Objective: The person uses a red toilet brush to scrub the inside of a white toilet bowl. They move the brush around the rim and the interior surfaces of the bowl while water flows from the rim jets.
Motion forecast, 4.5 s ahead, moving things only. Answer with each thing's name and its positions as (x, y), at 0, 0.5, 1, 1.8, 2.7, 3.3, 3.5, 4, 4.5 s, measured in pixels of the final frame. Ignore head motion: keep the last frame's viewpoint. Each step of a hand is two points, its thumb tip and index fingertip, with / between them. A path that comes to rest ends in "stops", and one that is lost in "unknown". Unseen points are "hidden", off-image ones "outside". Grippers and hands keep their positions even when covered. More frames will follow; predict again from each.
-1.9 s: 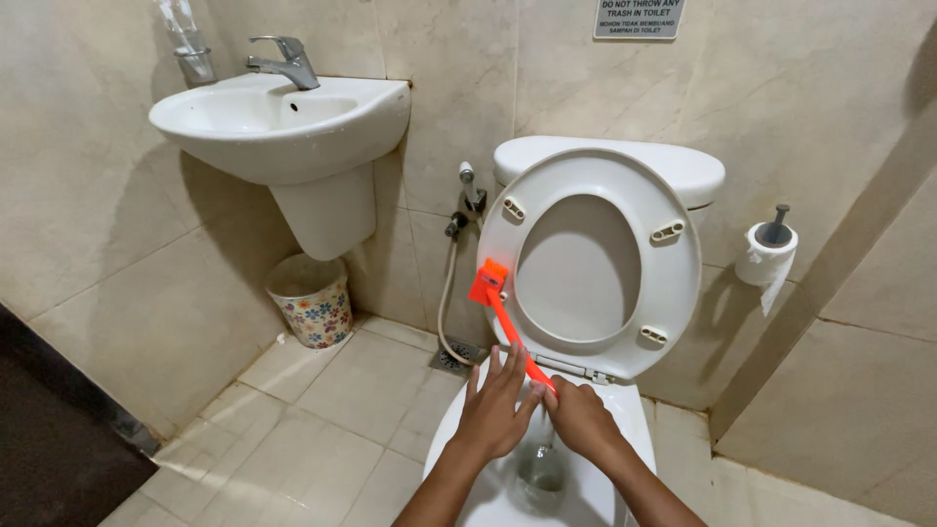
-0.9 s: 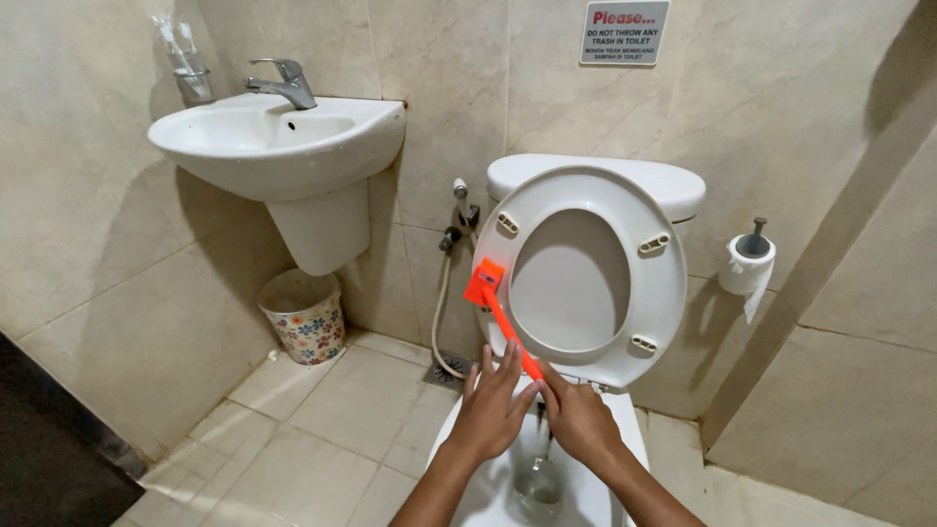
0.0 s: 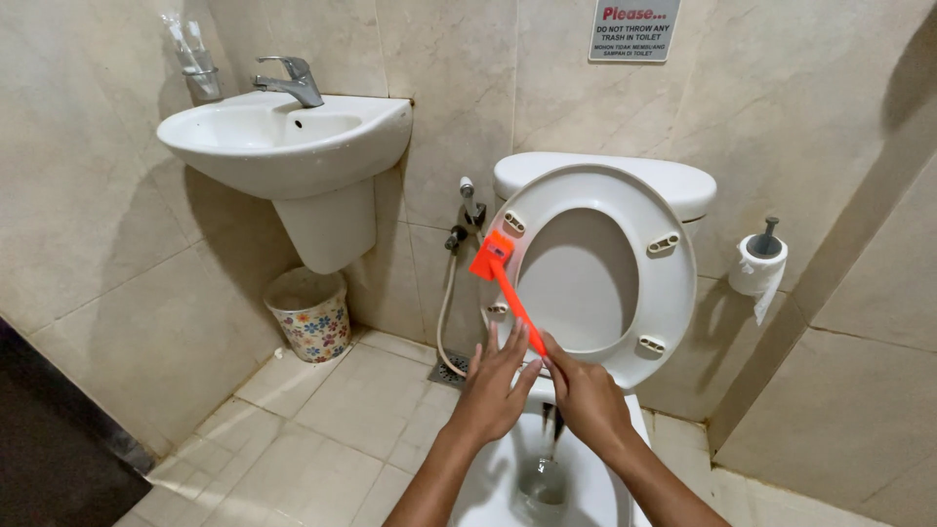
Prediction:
red toilet brush: (508, 293) (505, 308) (499, 322) (508, 274) (495, 328) (505, 329) (504, 309) (507, 320) (508, 324)
left hand: (538, 366)/(524, 325) (532, 366)/(522, 335) (530, 372)/(518, 346) (534, 349)/(519, 308) (544, 398)/(523, 356) (551, 403)/(534, 361) (556, 392)/(537, 344) (555, 395)/(538, 351) (555, 401)/(538, 357)
right hand: (549, 365)/(542, 333) (542, 367)/(533, 344) (539, 372)/(530, 355) (547, 336)/(540, 307) (542, 393)/(525, 359) (551, 393)/(537, 358) (553, 378)/(543, 347) (550, 383)/(537, 351) (552, 389)/(538, 355)

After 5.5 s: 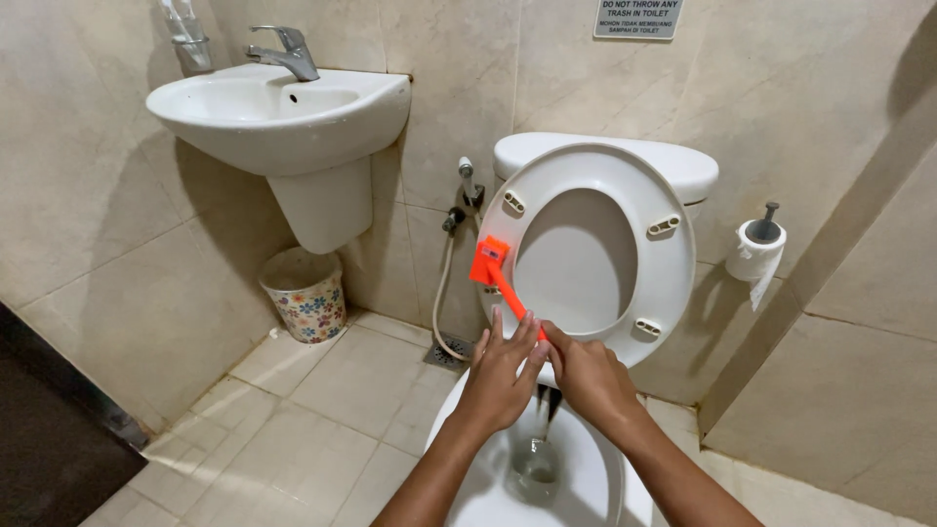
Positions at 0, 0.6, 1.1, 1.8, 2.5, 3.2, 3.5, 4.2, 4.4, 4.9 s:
red toilet brush: (507, 291) (510, 307) (520, 348) (537, 368) (540, 381) (542, 382) (535, 380) (594, 407) (618, 420) (667, 426)
left hand: (545, 350)/(537, 320) (547, 376)/(533, 339) (561, 423)/(547, 385) (580, 438)/(564, 399) (586, 454)/(569, 414) (588, 459)/(573, 417) (574, 461)/(566, 420) (635, 510)/(638, 456) (656, 526)/(659, 474) outside/(713, 494)
right hand: (546, 344)/(538, 324) (548, 371)/(541, 346) (561, 419)/(553, 391) (581, 425)/(573, 405) (583, 444)/(578, 419) (588, 448)/(585, 427) (578, 444)/(576, 428) (650, 484)/(650, 468) (670, 502)/(670, 486) outside/(712, 502)

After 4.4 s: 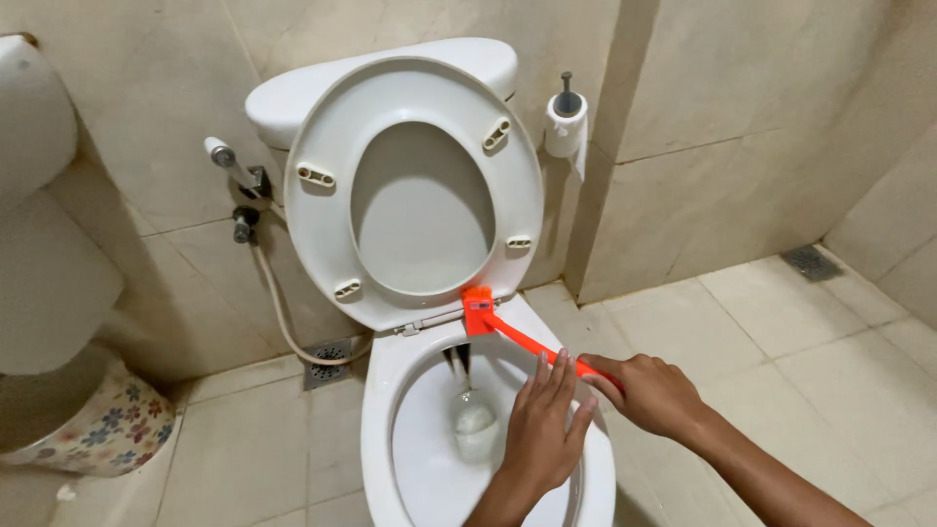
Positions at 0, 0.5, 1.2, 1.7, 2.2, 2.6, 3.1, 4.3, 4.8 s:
red toilet brush: (517, 337) (555, 316) (555, 337) (525, 344) (563, 357) (550, 338) (594, 359) (581, 348) (594, 345)
left hand: (591, 405)/(570, 360) (638, 391)/(613, 348) (627, 403)/(605, 359) (589, 414)/(568, 371) (632, 429)/(615, 383) (612, 405)/(596, 362) (676, 441)/(652, 388) (630, 395)/(622, 357) (646, 396)/(638, 356)
right hand: (589, 377)/(580, 362) (631, 377)/(611, 352) (617, 382)/(598, 368) (592, 401)/(568, 380) (627, 409)/(601, 407) (608, 387)/(584, 392) (670, 414)/(641, 415) (638, 407)/(632, 373) (656, 408)/(649, 377)

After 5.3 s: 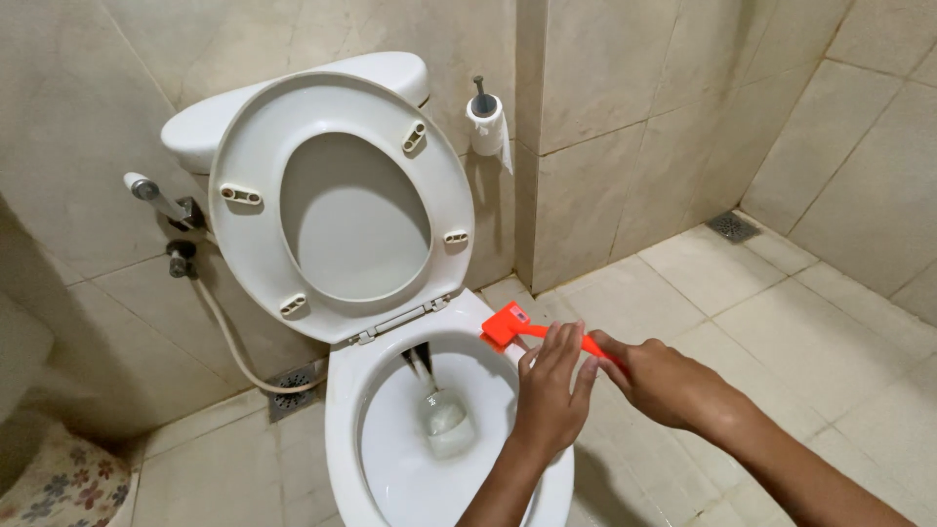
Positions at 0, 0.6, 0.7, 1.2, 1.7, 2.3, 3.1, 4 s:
red toilet brush: (537, 331) (520, 326) (530, 330) (506, 317) (510, 317) (515, 326) (518, 329) (528, 330)
left hand: (593, 363)/(579, 324) (570, 358)/(560, 327) (578, 358)/(571, 326) (547, 347)/(543, 325) (552, 346)/(548, 320) (559, 354)/(553, 326) (558, 357)/(556, 329) (577, 362)/(569, 333)
right hand: (599, 363)/(591, 338) (579, 362)/(571, 337) (588, 361)/(580, 336) (558, 364)/(558, 337) (565, 359)/(562, 335) (573, 365)/(568, 340) (574, 368)/(570, 339) (591, 372)/(586, 344)

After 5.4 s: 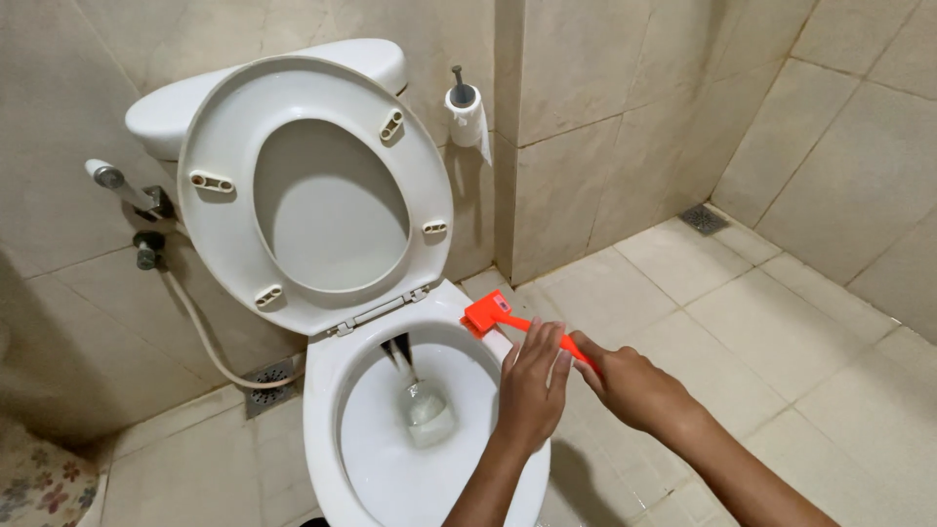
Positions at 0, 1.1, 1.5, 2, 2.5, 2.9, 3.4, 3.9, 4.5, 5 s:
red toilet brush: (518, 324) (491, 295) (501, 298) (549, 328) (584, 359) (581, 363) (531, 432) (446, 507) (354, 470) (359, 450)
left hand: (566, 355)/(561, 326) (532, 321)/(528, 302) (548, 319)/(540, 300) (620, 351)/(596, 323) (670, 376)/(636, 343) (668, 375)/(628, 345) (624, 423)/(575, 397) (529, 485)/(485, 461) (411, 475)/(377, 451) (401, 456)/(375, 432)
right hand: (581, 363)/(574, 338) (549, 342)/(540, 313) (564, 335)/(551, 306) (630, 357)/(604, 324) (678, 377)/(642, 339) (671, 370)/(636, 340) (623, 412)/(587, 383) (545, 477)/(503, 450) (425, 480)/(401, 448) (425, 466)/(405, 435)

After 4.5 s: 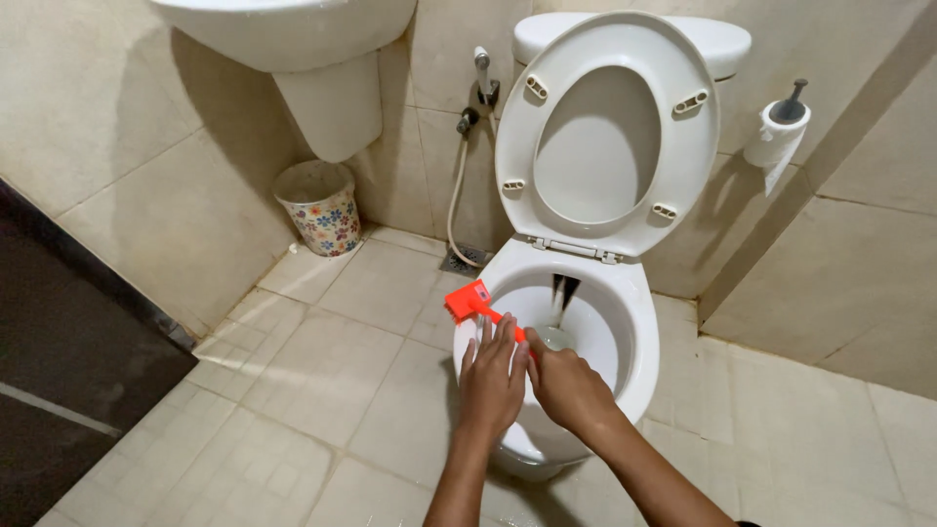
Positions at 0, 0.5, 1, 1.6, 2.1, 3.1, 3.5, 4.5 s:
red toilet brush: (493, 316) (503, 310) (513, 277) (524, 268) (530, 265) (510, 294) (515, 336) (507, 325)
left hand: (523, 348)/(512, 321) (524, 335)/(517, 312) (523, 299)/(520, 278) (535, 290)/(533, 270) (545, 289)/(540, 269) (533, 318)/(527, 295) (551, 358)/(537, 331) (538, 356)/(520, 325)
right hand: (530, 358)/(528, 330) (534, 353)/(535, 328) (535, 311)/(539, 296) (550, 306)/(549, 296) (556, 300)/(557, 292) (549, 330)/(548, 306) (564, 361)/(556, 337) (551, 359)/(545, 334)

